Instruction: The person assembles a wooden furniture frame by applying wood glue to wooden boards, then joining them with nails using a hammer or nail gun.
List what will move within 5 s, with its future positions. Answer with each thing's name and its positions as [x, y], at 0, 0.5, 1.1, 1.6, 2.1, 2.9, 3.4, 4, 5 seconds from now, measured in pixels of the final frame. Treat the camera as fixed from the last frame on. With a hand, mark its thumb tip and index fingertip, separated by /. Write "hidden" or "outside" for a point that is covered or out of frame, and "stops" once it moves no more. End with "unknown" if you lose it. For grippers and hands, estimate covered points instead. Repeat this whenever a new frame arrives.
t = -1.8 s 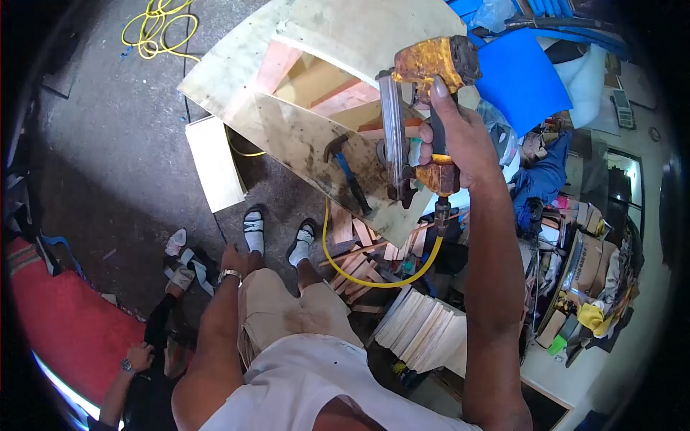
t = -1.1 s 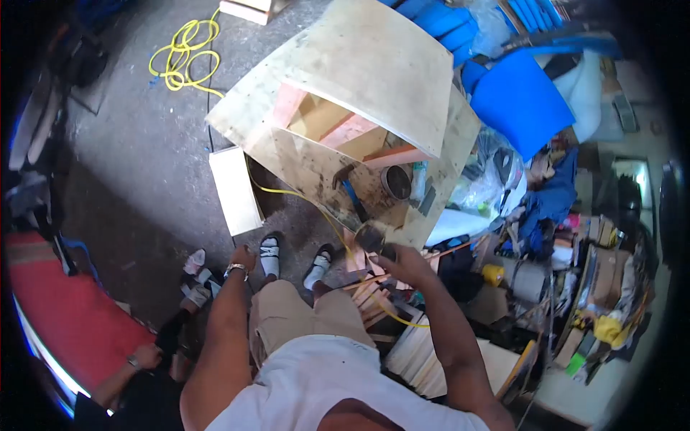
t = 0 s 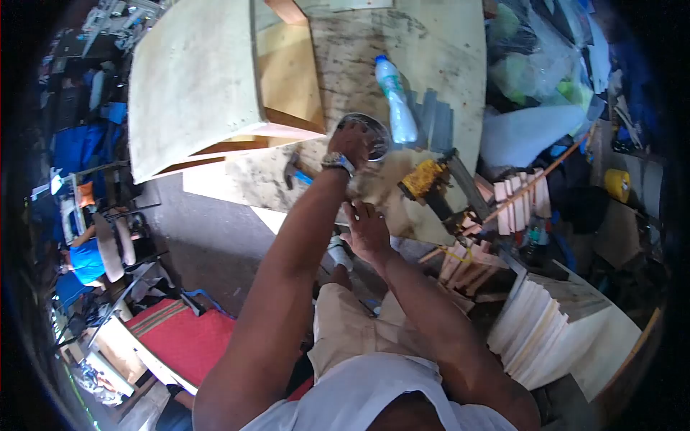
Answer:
blue-handled claw hammer: [303, 178] [333, 209] [323, 250] [271, 264] [210, 224] [139, 169] [104, 176] hidden hidden
small bunch of metal nails: [364, 140] [325, 195] [143, 210] [133, 171] [155, 157] [159, 163] [153, 163] hidden [129, 144]
left hand: [367, 145]/[372, 137] [316, 193]/[326, 183] [146, 215]/[144, 209] [133, 169]/[136, 160] [153, 156]/[159, 150] [155, 164]/[157, 155] [151, 166]/[152, 156] [120, 150]/[128, 142] [128, 146]/[132, 137]
right hand: [349, 226]/[349, 207] [360, 243]/[368, 232] [362, 296]/[363, 287] [301, 322]/[314, 319] [249, 304]/[265, 299] [157, 249]/[182, 239] [123, 258]/[146, 247] [34, 309]/[42, 300] [60, 340]/[71, 312]

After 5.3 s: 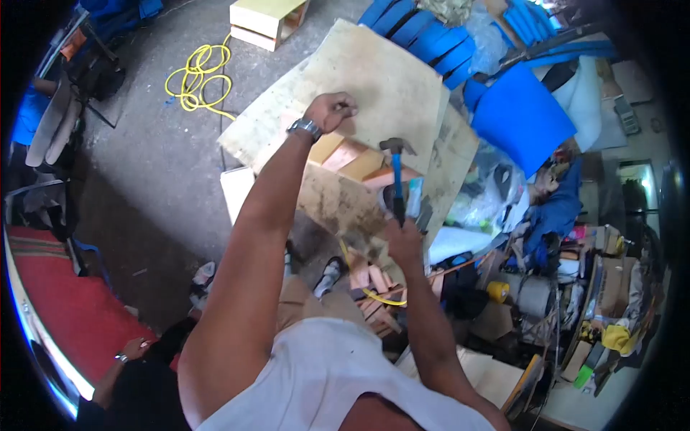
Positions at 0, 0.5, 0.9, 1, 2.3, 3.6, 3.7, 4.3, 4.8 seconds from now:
blue-handled claw hammer: [397, 175] [394, 178] [398, 148] [384, 153] [585, 186] [387, 162] [420, 139] [504, 143] [381, 259]
small bunch of metal nails: [347, 107] [356, 123] [354, 127] [355, 125] hidden hidden hidden hidden hidden
left hand: [351, 110]/[352, 107] [356, 125]/[359, 126] [356, 129]/[358, 127] [356, 128]/[358, 127] [322, 89]/[323, 77] [329, 93]/[331, 81] stops
right hand: [389, 218]/[393, 228] [386, 225]/[388, 233] [385, 197]/[392, 203] [384, 199]/[392, 202] [469, 182]/[465, 171] [431, 202]/[435, 195] [432, 197]/[434, 192] [486, 170]/[479, 168] [383, 288]/[393, 285]

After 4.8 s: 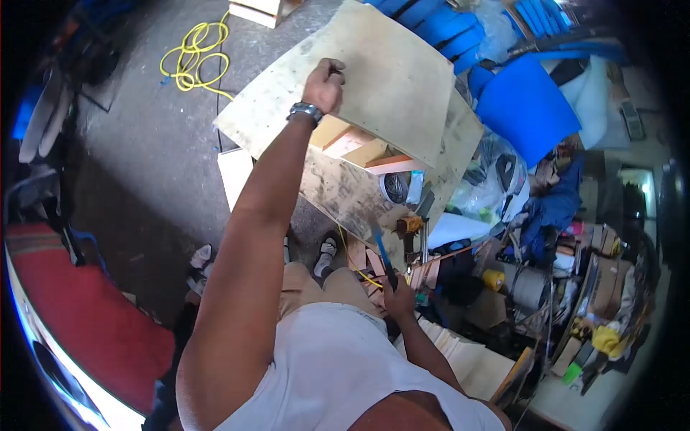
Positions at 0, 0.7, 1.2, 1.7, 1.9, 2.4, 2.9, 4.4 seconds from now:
blue-handled claw hammer: [382, 248] [443, 188] [435, 187] stops
plywood furniture frame: [383, 88] [450, 116] [410, 103] [366, 99] [397, 108] [387, 128] stops
short wooden board: hidden hidden hidden hidden hidden [395, 267] [394, 264] [356, 258]
left hand: [335, 75]/[338, 67] [438, 123]/[427, 112] [356, 111]/[355, 118] [340, 42]/[325, 33] [432, 76]/[419, 59] [386, 264]/[380, 262] [371, 239]/[365, 232] [336, 264]/[325, 255]
right hand: [384, 280]/[394, 277] [449, 209]/[455, 210] [439, 125]/[426, 130] [341, 151]/[326, 154] [307, 211]/[305, 214] [369, 313]/[368, 316] [382, 263]/[387, 258] [426, 180]/[426, 170]

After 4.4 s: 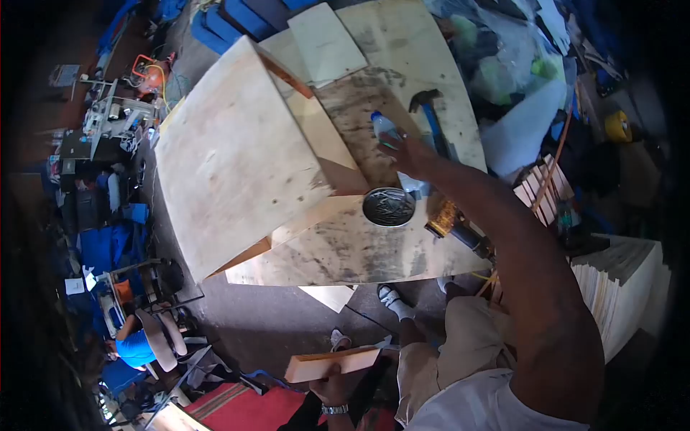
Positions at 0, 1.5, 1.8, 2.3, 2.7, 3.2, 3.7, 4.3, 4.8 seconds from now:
plastic glue bottle with blue cap: [397, 151] [435, 279] [271, 350] [252, 368] [254, 356] [244, 353] [399, 282] [361, 284] [361, 284]
short wooden board: [332, 364] [294, 293] [298, 301] [307, 301] [311, 292] [309, 291] [292, 308] [285, 289] [264, 255]
left hand: [336, 364]/[326, 358] [310, 294]/[300, 283] [312, 304]/[301, 293] [318, 303]/[308, 294] [320, 299]/[311, 290] [318, 299]/[309, 289] [292, 303]/[287, 289] [303, 288]/[279, 272] [284, 244]/[248, 247]
right hand: [396, 158]/[384, 147] [453, 277]/[463, 231] [283, 335]/[274, 317] [259, 342]/[252, 338] [270, 324]/[262, 316] [264, 319]/[252, 308] [413, 254]/[414, 257] [385, 277]/[388, 275] [407, 298]/[411, 289]

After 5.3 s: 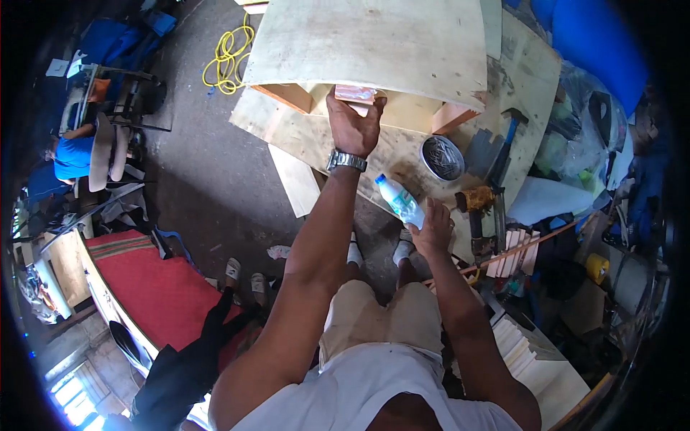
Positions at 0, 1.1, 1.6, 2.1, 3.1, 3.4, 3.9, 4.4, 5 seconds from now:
yellow pneumatic nail gun: [481, 214] [481, 214] [481, 214] [481, 214] [481, 210] [482, 209] [506, 235] [409, 105] [397, 95]
plastic glue bottle with blue cap: [403, 204] [409, 187] stops
left hand: [381, 100]/[349, 87] [341, 93]/[340, 83] [346, 87]/[347, 80] [347, 87]/[352, 86] [326, 89]/[330, 80] [293, 208]/[298, 205] [259, 63]/[270, 60] [262, 22]/[272, 20] [250, 18]/[265, 21]
right hand: [414, 225]/[431, 199] [504, 153]/[515, 146] [375, 93]/[374, 65] [381, 99]/[379, 65] [451, 161]/[466, 143] [464, 234]/[485, 224] [492, 248]/[501, 237] [359, 88]/[382, 124] [332, 70]/[371, 114]

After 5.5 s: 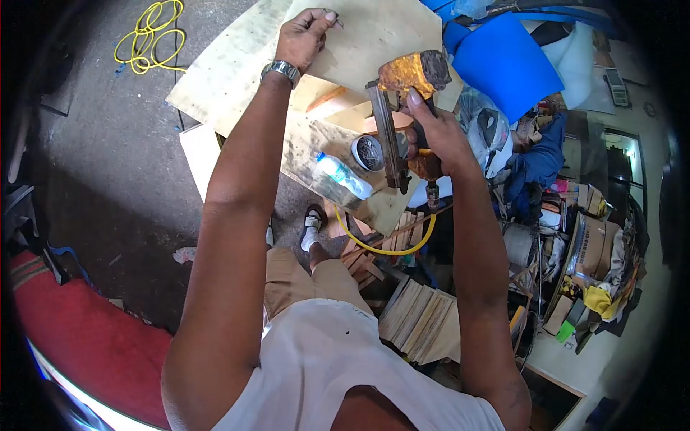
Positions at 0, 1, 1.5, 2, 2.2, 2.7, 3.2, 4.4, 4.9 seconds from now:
yellow pneumatic nail gun: [410, 110] [398, 218] [384, 204] stops
blue-handled claw hammer: [419, 139] [419, 139] [421, 140] [450, 145] [458, 166] [441, 108] [417, 107] [614, 301] [592, 278]
small bunch of metal nails: [336, 22] hidden hidden [386, 85] [381, 85] [384, 90] [381, 89] hidden hidden
left hand: [333, 16]/[336, 21] [355, 38]/[351, 35] [369, 56]/[371, 55] [386, 84]/[385, 81] [381, 84]/[381, 80] [386, 89]/[384, 84] [382, 89]/[384, 85] [346, 33]/[348, 39] [354, 34]/[354, 37]
right hand: [412, 92]/[408, 123] [393, 230]/[403, 213] [410, 165]/[419, 164] [443, 159]/[440, 165] [446, 192]/[443, 191] [437, 165]/[436, 167] [432, 161]/[433, 167] [540, 186]/[520, 164] [499, 178]/[500, 158]

